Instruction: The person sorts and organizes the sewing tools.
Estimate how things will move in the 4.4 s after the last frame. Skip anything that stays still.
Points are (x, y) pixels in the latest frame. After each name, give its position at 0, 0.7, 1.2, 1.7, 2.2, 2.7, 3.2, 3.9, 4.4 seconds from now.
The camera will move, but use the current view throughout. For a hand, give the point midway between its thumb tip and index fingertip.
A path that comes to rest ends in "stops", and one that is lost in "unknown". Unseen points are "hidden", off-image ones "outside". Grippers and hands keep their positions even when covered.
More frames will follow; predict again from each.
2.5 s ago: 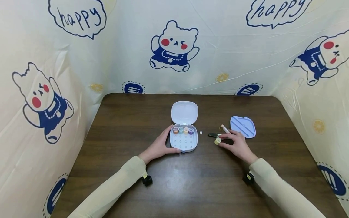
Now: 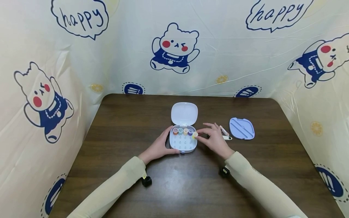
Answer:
yellow thread spool: (195, 135) (185, 137) (180, 137) (178, 136) stops
right hand: (191, 136) (181, 137) (176, 138) (174, 137) (172, 137) (171, 137) (171, 136) (172, 136) (174, 135)

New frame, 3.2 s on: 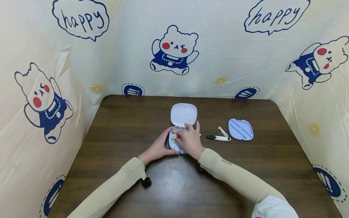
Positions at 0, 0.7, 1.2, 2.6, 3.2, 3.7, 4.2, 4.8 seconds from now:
right hand: (170, 137) (172, 137) (173, 136) (225, 130) (240, 132) (239, 133) (241, 133) (237, 132)

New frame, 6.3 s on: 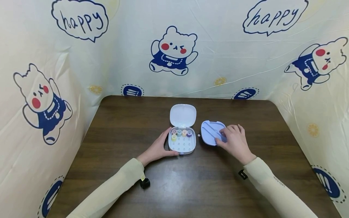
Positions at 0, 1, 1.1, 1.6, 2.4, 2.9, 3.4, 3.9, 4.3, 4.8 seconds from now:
lavender plastic divider tray: (214, 133) (195, 138) (193, 138) (186, 139) (182, 139) stops
right hand: (214, 137) (195, 140) (194, 141) (186, 143) (182, 142) (181, 142) (181, 142) (181, 142) (181, 143) (190, 138)

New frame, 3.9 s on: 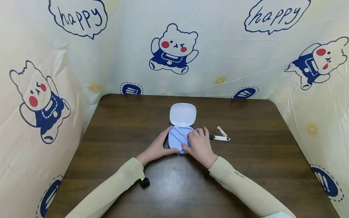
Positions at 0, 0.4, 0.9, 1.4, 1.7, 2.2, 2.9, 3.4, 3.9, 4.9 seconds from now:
pale pink needle tube: (222, 131) (222, 131) (222, 131) (222, 131) (222, 131) (222, 131) (221, 131) (221, 131) (221, 130) (207, 129)
right hand: (181, 142) (181, 142) (190, 137) (204, 134) (214, 132) (222, 133) (219, 133) (219, 133) (220, 132) (206, 131)

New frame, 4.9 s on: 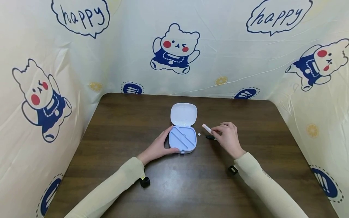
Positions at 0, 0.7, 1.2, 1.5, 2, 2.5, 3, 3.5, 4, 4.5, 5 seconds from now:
pale pink needle tube: (208, 129) (196, 131) (189, 131) stops
right hand: (207, 132) (193, 132) (187, 132) (186, 132) (185, 131) (185, 129) (190, 128) (202, 129) (213, 128) (217, 130) (216, 132)

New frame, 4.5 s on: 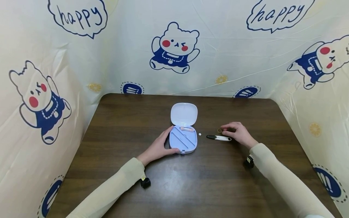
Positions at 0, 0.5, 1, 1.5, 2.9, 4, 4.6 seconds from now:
brass thimble ring: (219, 130) (220, 130) (219, 130) (221, 130) (211, 131) (196, 133) (192, 134)
right hand: (218, 130) (216, 131) (215, 132) (217, 131) (207, 132) (191, 135) (188, 136)

